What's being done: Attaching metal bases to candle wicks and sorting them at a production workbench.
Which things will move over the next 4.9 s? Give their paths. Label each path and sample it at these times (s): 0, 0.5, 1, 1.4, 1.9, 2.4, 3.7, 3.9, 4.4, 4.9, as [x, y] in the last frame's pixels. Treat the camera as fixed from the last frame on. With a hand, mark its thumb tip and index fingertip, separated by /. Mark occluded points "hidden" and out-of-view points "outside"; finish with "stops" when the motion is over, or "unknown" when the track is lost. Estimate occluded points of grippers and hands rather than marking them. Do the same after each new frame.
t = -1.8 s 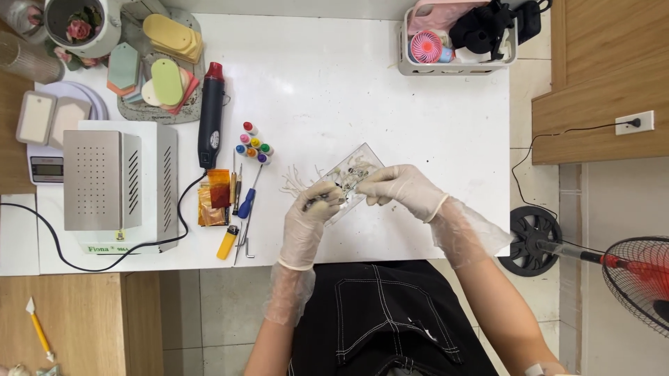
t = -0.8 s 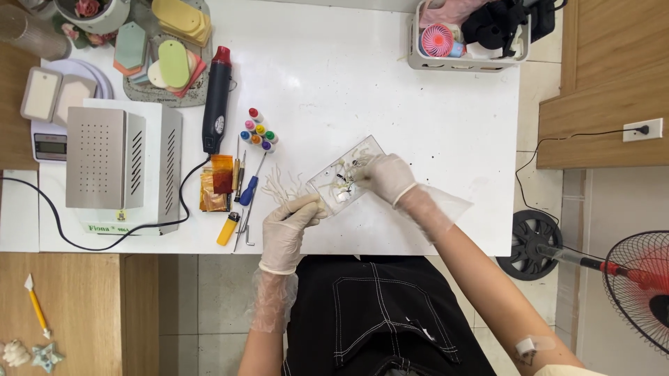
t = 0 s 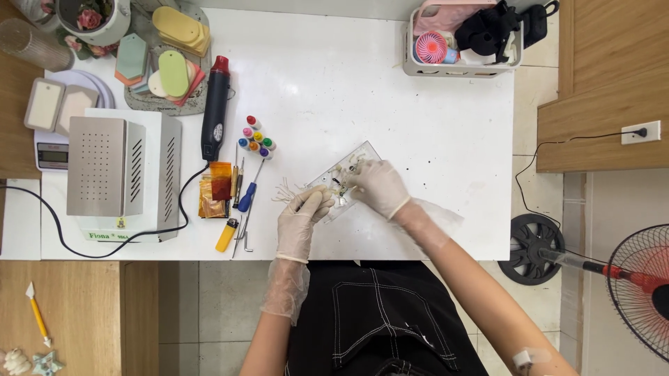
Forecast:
bundle of white candle wicks with metal bases: [296, 198] [295, 198] [314, 186] [309, 188] [331, 202] [320, 198] [310, 220] [283, 221] stops
thin green wick: hidden hidden hidden [366, 195] [369, 198] [355, 200] [339, 213] [311, 208] [319, 213] [315, 201]
left hand: [317, 195]/[322, 190] [315, 196]/[321, 190] [347, 191]/[344, 186] [347, 203]/[343, 193] [367, 228]/[369, 219] [344, 215]/[343, 212] [336, 241]/[339, 234] [314, 239]/[316, 233] [319, 243]/[321, 236] [311, 224]/[314, 217]
right hand: [351, 191]/[352, 186] [350, 191]/[353, 183] [352, 198]/[351, 185] [392, 179]/[381, 179] [378, 184]/[370, 185] [368, 187]/[360, 187] [349, 181]/[350, 186] [372, 170]/[374, 165] [341, 179]/[355, 171] [347, 176]/[354, 174]

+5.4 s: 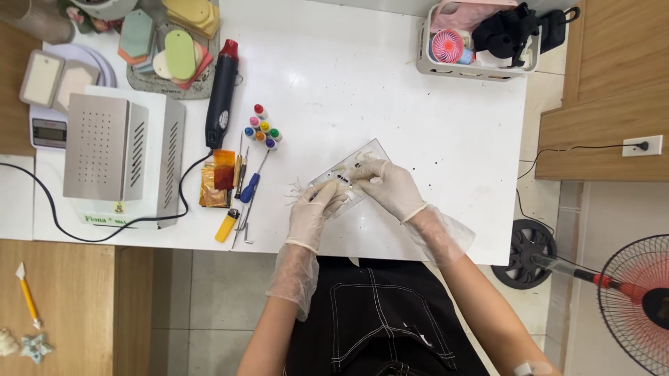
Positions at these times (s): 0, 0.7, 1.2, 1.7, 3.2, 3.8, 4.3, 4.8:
bundle of white candle wicks with metal bases: [303, 195] [315, 183] [313, 202] [282, 215] [325, 198] [331, 220] [293, 250] [291, 243]
thin green wick: hidden hidden [347, 187] [306, 198] hidden [353, 209] [313, 231] [311, 223]
left hand: [332, 186]/[336, 184] [351, 187]/[347, 179] [333, 218]/[335, 209] [307, 226]/[313, 213] [366, 208]/[361, 200] [367, 240]/[367, 234] [327, 266]/[328, 261] [327, 255]/[327, 248]
right hand: [356, 187]/[353, 178] [358, 193]/[356, 175] [348, 212]/[345, 199] [367, 183]/[374, 177] [371, 195]/[350, 186] [359, 197]/[350, 191] [372, 178]/[374, 173] [372, 174]/[381, 173]

